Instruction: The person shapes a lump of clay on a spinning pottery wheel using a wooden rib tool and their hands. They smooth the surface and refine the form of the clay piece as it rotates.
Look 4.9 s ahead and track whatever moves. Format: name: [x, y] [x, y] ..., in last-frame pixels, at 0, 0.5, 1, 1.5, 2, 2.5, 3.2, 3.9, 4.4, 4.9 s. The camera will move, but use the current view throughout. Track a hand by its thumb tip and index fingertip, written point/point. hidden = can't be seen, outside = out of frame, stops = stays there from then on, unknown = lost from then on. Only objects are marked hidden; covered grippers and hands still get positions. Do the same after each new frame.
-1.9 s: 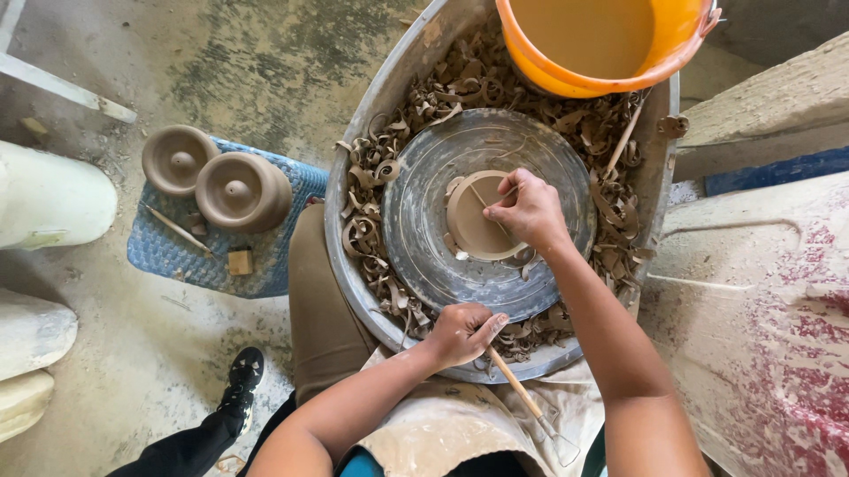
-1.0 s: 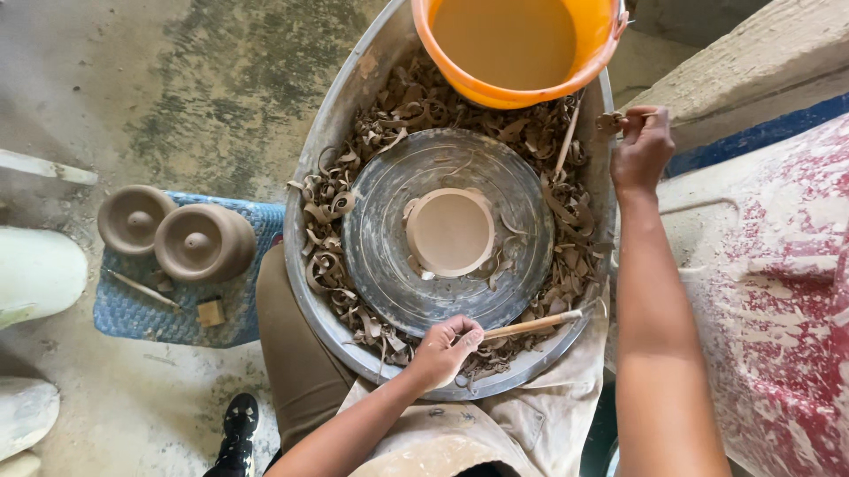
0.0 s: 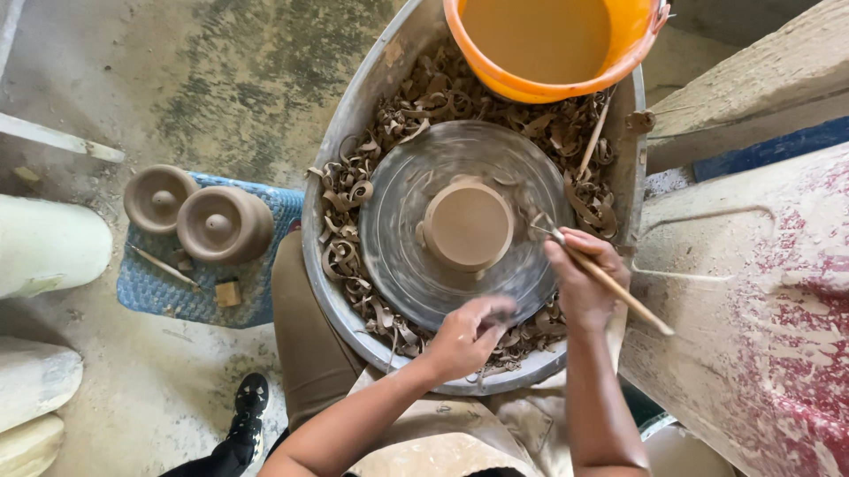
wooden-handled loop trimming tool: [608, 281] [538, 299] [541, 301] [539, 297] [538, 296] [538, 294] [539, 291] stops
left hand: [508, 324]/[518, 300] [527, 279]/[481, 242] [531, 276]/[487, 238] [530, 273]/[485, 237] [531, 273]/[486, 237] [529, 272]/[486, 238] [529, 271]/[484, 237] [526, 268]/[486, 234] stops
right hand: [546, 242]/[567, 241] [495, 253]/[505, 254] [499, 246]/[508, 254] [498, 243]/[506, 250] [498, 244]/[507, 250] [495, 246]/[503, 251] stops

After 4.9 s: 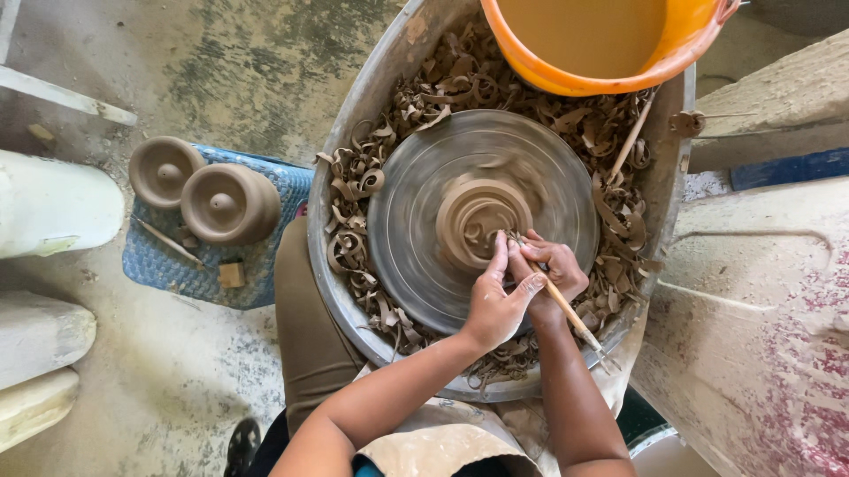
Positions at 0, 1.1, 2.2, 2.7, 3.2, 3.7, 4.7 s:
wooden-handled loop trimming tool: [560, 299] [558, 297] [555, 292] [549, 291] [544, 292] [608, 296] [602, 311]
left hand: [542, 275]/[501, 233] [539, 272]/[496, 234] [532, 269]/[487, 233] [527, 267]/[481, 233] [519, 265]/[474, 236] [556, 328]/[552, 279] [484, 319]/[479, 331]
right hand: [511, 244]/[523, 250] [506, 243]/[522, 249] [498, 244]/[515, 249] [494, 243]/[509, 248] [487, 242]/[500, 244] [577, 228]/[584, 245] [506, 295]/[518, 294]

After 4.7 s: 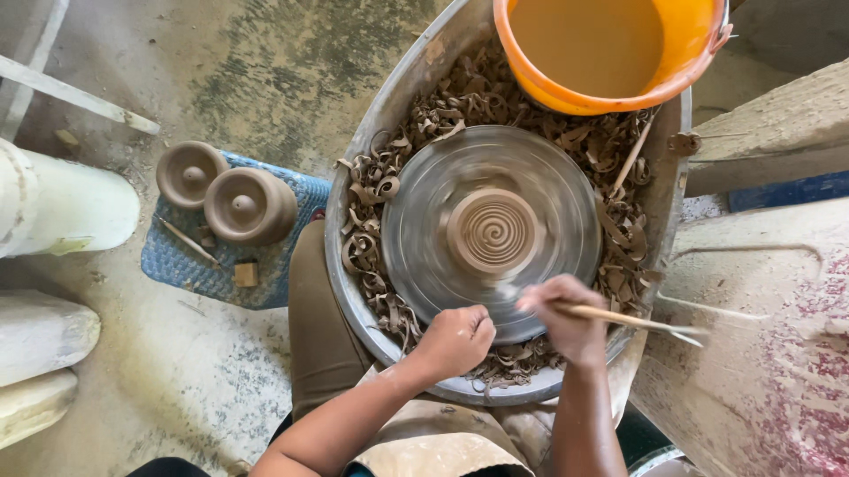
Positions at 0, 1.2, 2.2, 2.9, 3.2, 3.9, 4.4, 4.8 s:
wooden-handled loop trimming tool: [604, 314] [531, 306] [530, 308] [532, 306] [535, 308] [537, 308] stops
left hand: [489, 322]/[483, 335] [535, 276]/[497, 248] [534, 278]/[499, 248] [537, 277]/[502, 247] [539, 278]/[504, 247] [541, 277]/[508, 247] [545, 278]/[512, 247] [549, 279]/[515, 247]
right hand: [512, 298]/[523, 297] [496, 259]/[504, 263] [496, 262]/[505, 266] [500, 259]/[508, 264] [503, 259]/[511, 264] [504, 258]/[514, 263] [506, 261]/[516, 263] [511, 257]/[519, 263]

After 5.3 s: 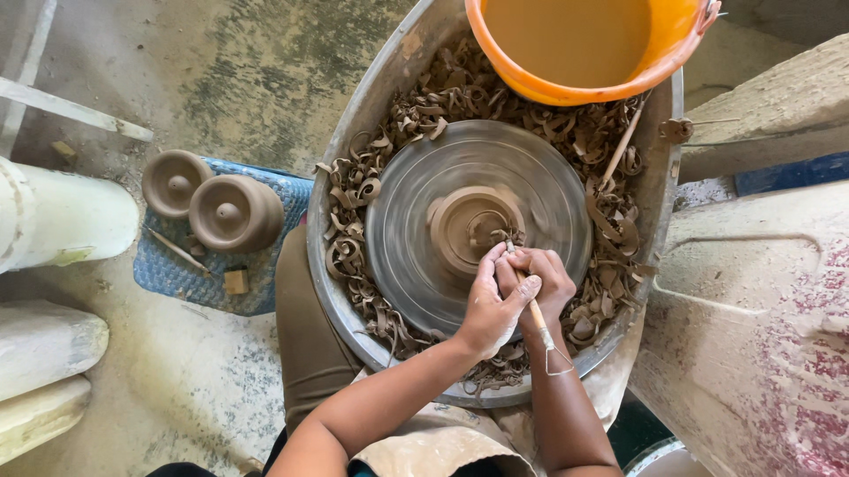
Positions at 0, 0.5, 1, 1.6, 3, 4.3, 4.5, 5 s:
wooden-handled loop trimming tool: [535, 310] [534, 307] [614, 349] [606, 359] [549, 312] [566, 313] [623, 298] [584, 302]
left hand: [541, 279]/[506, 245] [541, 278]/[506, 245] [521, 328]/[520, 309] [501, 322]/[498, 330] [544, 286]/[503, 242] [548, 279]/[514, 230] [562, 312]/[546, 263] [514, 288]/[515, 272]
right hand: [504, 257]/[512, 264] [506, 257]/[512, 263] [552, 323]/[561, 329] [533, 338]/[542, 334] [508, 257]/[516, 260] [527, 259]/[530, 254] [605, 231]/[609, 249] [499, 302]/[522, 294]

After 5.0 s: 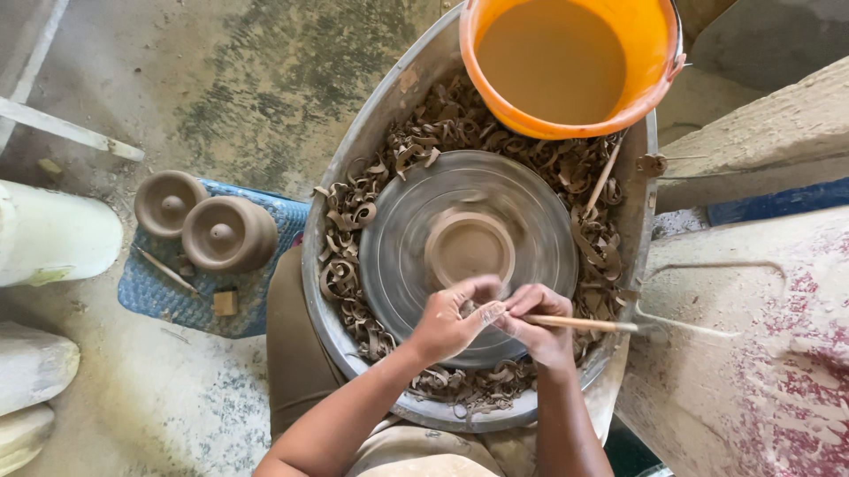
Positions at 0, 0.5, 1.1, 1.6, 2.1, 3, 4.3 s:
wooden-handled loop trimming tool: [568, 322] [570, 330] [536, 323] [533, 316] [541, 316] [530, 317] [530, 315]
left hand: [502, 308]/[502, 292] [482, 302]/[486, 291] [529, 287]/[496, 255] [528, 282]/[502, 252] [530, 279]/[505, 249] [518, 280]/[497, 248] [521, 280]/[499, 248]
right hand: [487, 322]/[509, 315] [494, 324]/[510, 322] [503, 267]/[513, 276] [502, 262]/[511, 270] [508, 262]/[517, 269] [503, 263]/[508, 272] [501, 266]/[509, 272]

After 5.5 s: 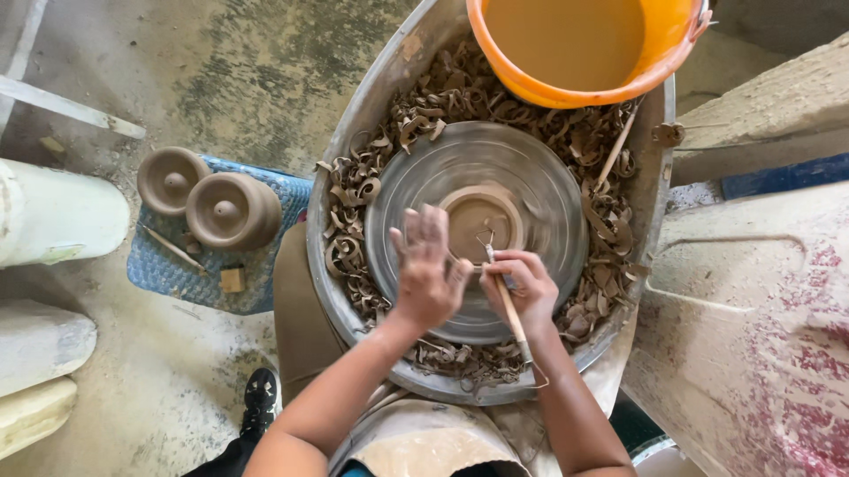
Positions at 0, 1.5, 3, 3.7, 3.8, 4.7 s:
wooden-handled loop trimming tool: [511, 311] [518, 312] [524, 309] stops
left hand: [471, 259]/[442, 211] [505, 274]/[488, 243] [514, 271]/[499, 243] [516, 271]/[502, 242] stops
right hand: [483, 268]/[488, 269] [484, 262]/[491, 265] [494, 260]/[499, 262] [495, 259]/[501, 261] [496, 257]/[502, 260] [502, 256]/[506, 260]

